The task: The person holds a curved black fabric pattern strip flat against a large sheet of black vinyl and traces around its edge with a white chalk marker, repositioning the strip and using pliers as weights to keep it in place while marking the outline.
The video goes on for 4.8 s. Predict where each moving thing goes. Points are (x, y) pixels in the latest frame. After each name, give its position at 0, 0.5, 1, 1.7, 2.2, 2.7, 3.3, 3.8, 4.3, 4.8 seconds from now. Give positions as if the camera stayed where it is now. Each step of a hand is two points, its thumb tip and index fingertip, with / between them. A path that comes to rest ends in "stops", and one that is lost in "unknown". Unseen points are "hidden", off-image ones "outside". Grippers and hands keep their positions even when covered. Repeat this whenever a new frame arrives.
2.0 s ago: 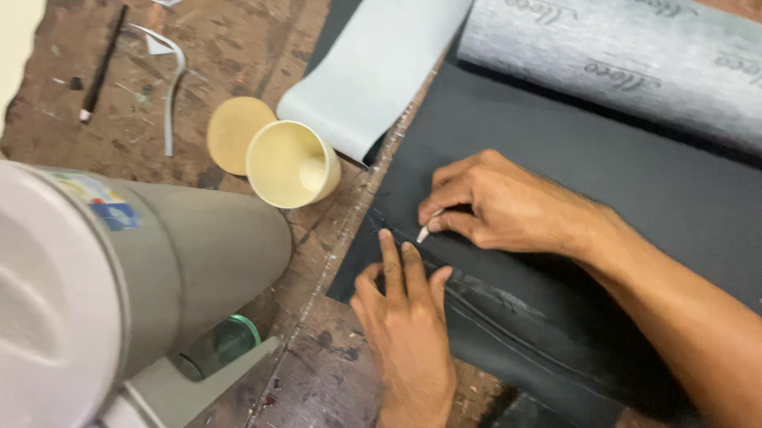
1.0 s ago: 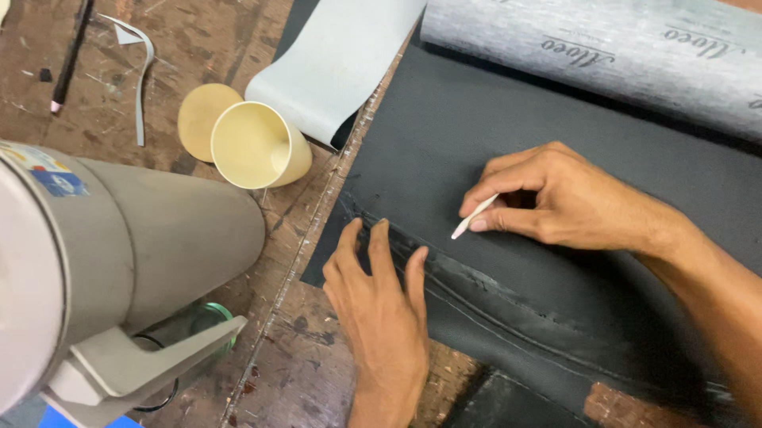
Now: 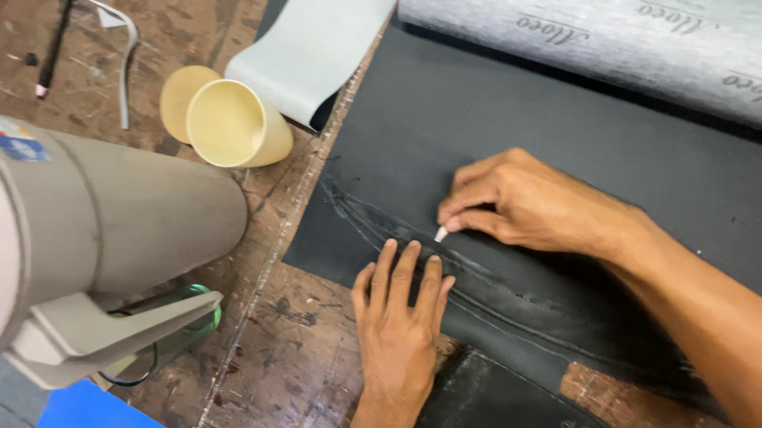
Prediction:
white chalk marker: (445, 229) (475, 246) (504, 262) (557, 267) (549, 271) (562, 291) (540, 278) (564, 293) (592, 301) (626, 308)
left hand: (449, 281)/(433, 258) (442, 290)/(450, 261) (486, 283)/(453, 265) (495, 291)/(477, 268) (559, 350)/(549, 317) (558, 350)/(547, 318) (559, 350)/(550, 316) (560, 351)/(553, 318) (561, 353)/(559, 317) (612, 376)/(600, 335)
right hand: (453, 231)/(440, 221) (478, 247)/(461, 238) (508, 261)/(491, 253) (563, 272)/(536, 264) (553, 283)/(530, 267) (561, 302)/(538, 288) (548, 290)/(530, 277) (578, 305)/(558, 288) (605, 316)/(584, 302) (630, 322)/(601, 302)

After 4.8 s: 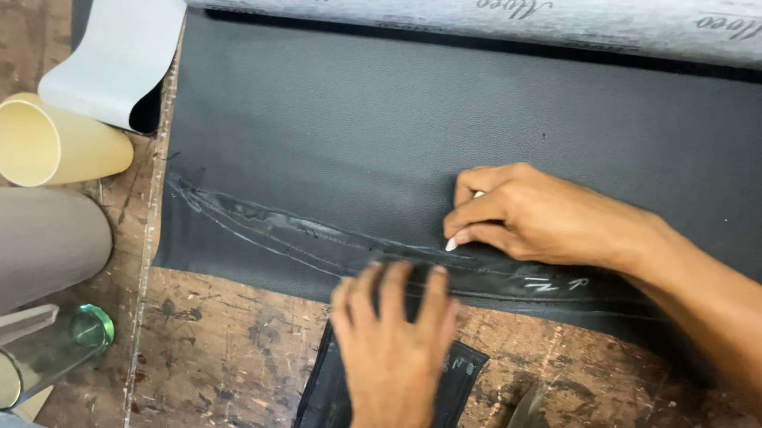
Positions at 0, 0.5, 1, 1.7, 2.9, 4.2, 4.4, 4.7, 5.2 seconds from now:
white chalk marker: (457, 238) (564, 238) (662, 323) (648, 309) (641, 302) (583, 299) (562, 300) (553, 300) (521, 295)
left hand: (456, 302)/(437, 267) (483, 310)/(469, 269) (524, 345)/(522, 293) (519, 346)/(516, 295) (591, 340)/(601, 280) (540, 346)/(534, 291) (525, 341)/(524, 293) (521, 341)/(517, 295) (491, 327)/(489, 290)
right hand: (459, 250)/(439, 237) (585, 251)/(565, 230) (660, 328)/(682, 314) (645, 312)/(662, 302) (641, 306)/(659, 297) (590, 302)/(602, 295) (568, 300)/(578, 295) (557, 298)/(566, 291) (524, 298)/(534, 291)

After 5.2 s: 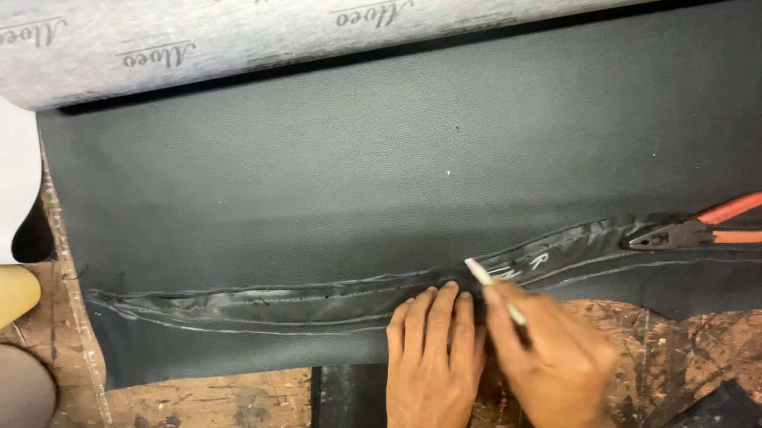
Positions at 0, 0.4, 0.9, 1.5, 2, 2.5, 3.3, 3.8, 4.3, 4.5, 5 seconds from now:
white chalk marker: (494, 290) (469, 291) (615, 327) outside outside outside outside outside outside outside outside
left hand: (477, 328)/(462, 294) (454, 333)/(447, 309) (446, 330)/(443, 318) (595, 319)/(607, 300) (619, 248)/(630, 211) (658, 253)/(674, 205) outside (618, 343)/(610, 318) (603, 349)/(595, 319) (595, 329)/(611, 311) outside
right hand: (497, 292)/(504, 282) (464, 296)/(470, 287) (612, 339)/(630, 317) outside outside outside outside unknown

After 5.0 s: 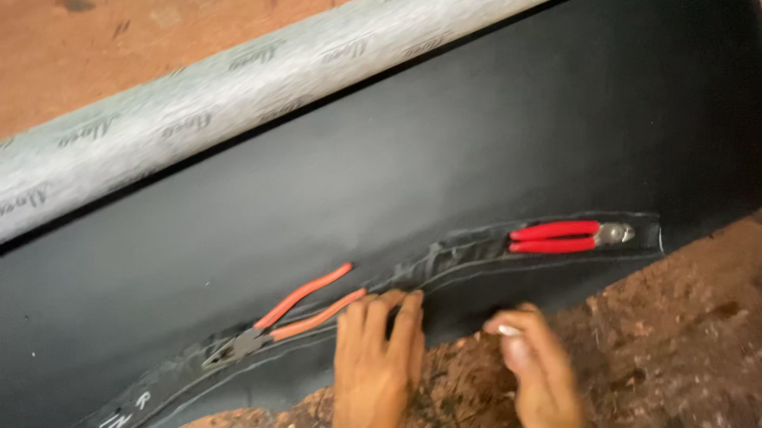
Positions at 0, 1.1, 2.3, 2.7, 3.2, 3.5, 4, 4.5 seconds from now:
white chalk marker: (510, 331) (484, 266) (422, 293) (443, 283) (483, 264) (470, 267) (463, 269) (435, 283)
orange-handled pliers: (283, 322) (283, 322) (303, 341) (290, 343) stops
left hand: (415, 327)/(413, 292) (469, 308)/(461, 265) (325, 350)/(330, 308) (415, 346)/(396, 296) (460, 336)/(433, 271) (462, 327)/(432, 262) (457, 330)/(425, 267) (433, 330)/(414, 285)
right hand: (505, 341)/(495, 324) (491, 278)/(498, 258) (430, 297)/(430, 285) (448, 287)/(451, 275) (483, 272)/(491, 261) (470, 278)/(479, 265) (459, 282)/(467, 271) (437, 292)/(445, 283)

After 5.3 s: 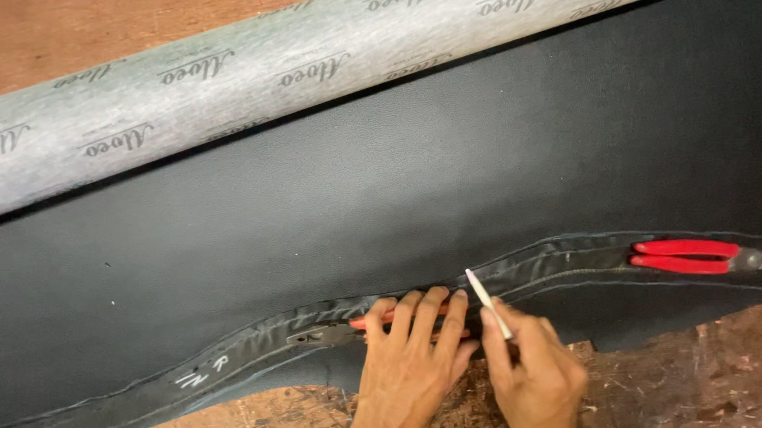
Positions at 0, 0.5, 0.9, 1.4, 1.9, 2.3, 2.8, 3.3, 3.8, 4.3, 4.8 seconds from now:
white chalk marker: (488, 303) (464, 311) (438, 320) (421, 321) (373, 328) (368, 328) (361, 332) (347, 333) (369, 357) (642, 293) (710, 259)
left hand: (475, 347)/(461, 296) (443, 355)/(432, 304) (420, 355)/(411, 307) (391, 357)/(377, 311) (353, 360)/(336, 318) (337, 365)/(317, 325) (324, 374)/(303, 336) (312, 383)/(283, 350) (294, 379)/(271, 348) (459, 324)/(450, 288) (518, 265)/(509, 241)
right hand: (495, 313)/(504, 304) (469, 322)/(476, 311) (444, 329)/(452, 319) (416, 333)/(426, 321) (379, 337)/(384, 328) (369, 339)/(377, 332) (365, 345)/(380, 336) (338, 343)/(349, 330) (379, 375)/(387, 358) (637, 296)/(641, 290) (697, 260)/(693, 249)

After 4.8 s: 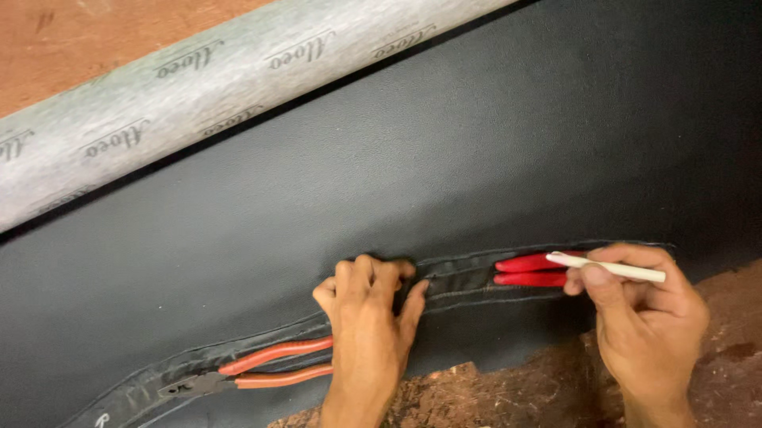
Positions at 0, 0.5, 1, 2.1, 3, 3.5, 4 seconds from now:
white chalk marker: (605, 266) (475, 271) (468, 267) (461, 270) (712, 381) (719, 371) hidden
red-handled cutting pliers: (557, 271) (557, 271) (557, 271) (557, 271) (604, 275) (532, 420) outside
left hand: (424, 287)/(412, 265) (426, 295)/(422, 276) (428, 293)/(425, 275) (423, 298)/(422, 281) (563, 309)/(563, 261) outside/(497, 395) outside/(374, 395)
right hand: (592, 269)/(591, 257) (464, 274)/(467, 266) (454, 268)/(459, 260) (453, 269)/(461, 263) (709, 378)/(709, 376) (714, 371)/(706, 363) (666, 354)/(657, 347)

